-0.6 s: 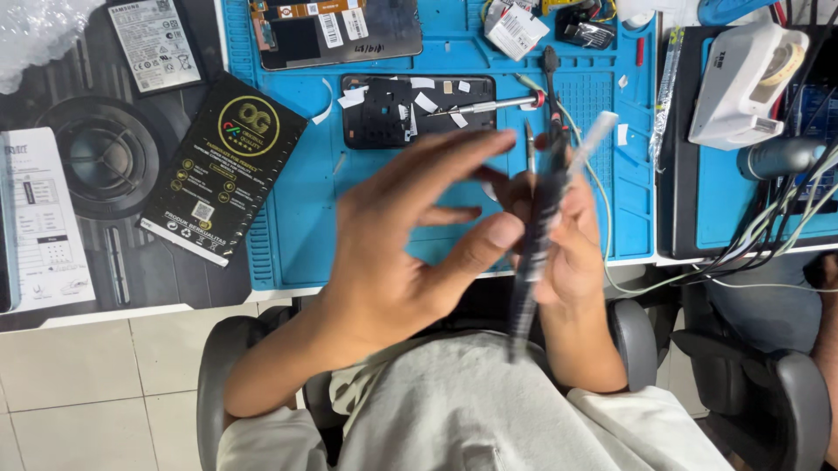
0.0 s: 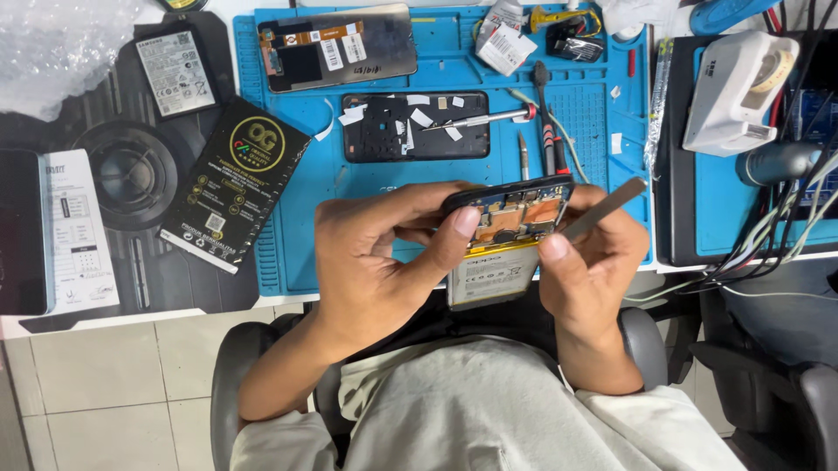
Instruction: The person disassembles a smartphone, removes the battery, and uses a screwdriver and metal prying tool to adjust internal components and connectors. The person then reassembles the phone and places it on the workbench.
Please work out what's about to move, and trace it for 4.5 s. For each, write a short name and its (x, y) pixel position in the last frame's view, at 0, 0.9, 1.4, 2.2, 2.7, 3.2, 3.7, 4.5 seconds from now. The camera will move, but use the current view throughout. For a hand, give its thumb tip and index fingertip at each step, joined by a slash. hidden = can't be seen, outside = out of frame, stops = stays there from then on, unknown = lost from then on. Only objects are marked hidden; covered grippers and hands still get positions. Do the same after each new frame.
opened Oppo smartphone with exposed battery: (500, 245) (508, 228) (523, 222) (493, 271) (501, 263) (502, 248) (463, 199) (451, 195)
metal tweezers: (589, 218) (593, 173) (609, 163) (556, 203) (569, 196) (587, 176) (558, 131) (619, 143)
left hand: (474, 211)/(477, 190) (500, 405)/(496, 389) (469, 435)/(478, 421) (510, 222)/(509, 190) (505, 210)/(515, 184) (509, 214)/(493, 189) (437, 157)/(431, 145) (457, 173)/(430, 130)
right hand: (546, 237)/(552, 202) (553, 170)/(551, 177) (568, 167)/(571, 181) (517, 217)/(519, 221) (526, 209)/(529, 215) (539, 189)/(539, 194) (579, 138)/(551, 92) (584, 152)/(585, 121)

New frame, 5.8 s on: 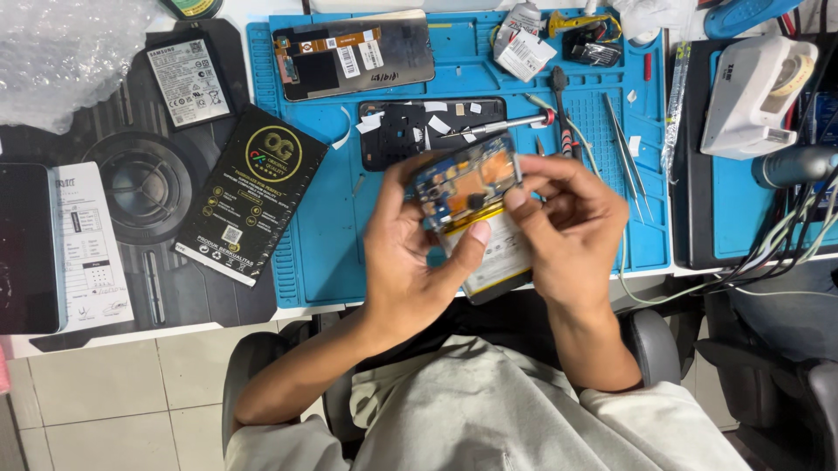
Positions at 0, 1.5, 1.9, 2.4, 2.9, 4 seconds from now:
opened Oppo smartphone with exposed battery: (479, 217) (461, 211) (458, 205) (459, 227) stops
left hand: (480, 221)/(444, 161) (461, 276)/(413, 97) (427, 174)/(429, 160) (420, 230)/(403, 201) (419, 275)/(395, 196) (418, 269)/(407, 232)
right hand: (509, 195)/(518, 164) (533, 245)/(515, 208) (522, 241)/(516, 205) (503, 274)/(498, 195) (509, 266)/(492, 189) (594, 141)/(599, 122)

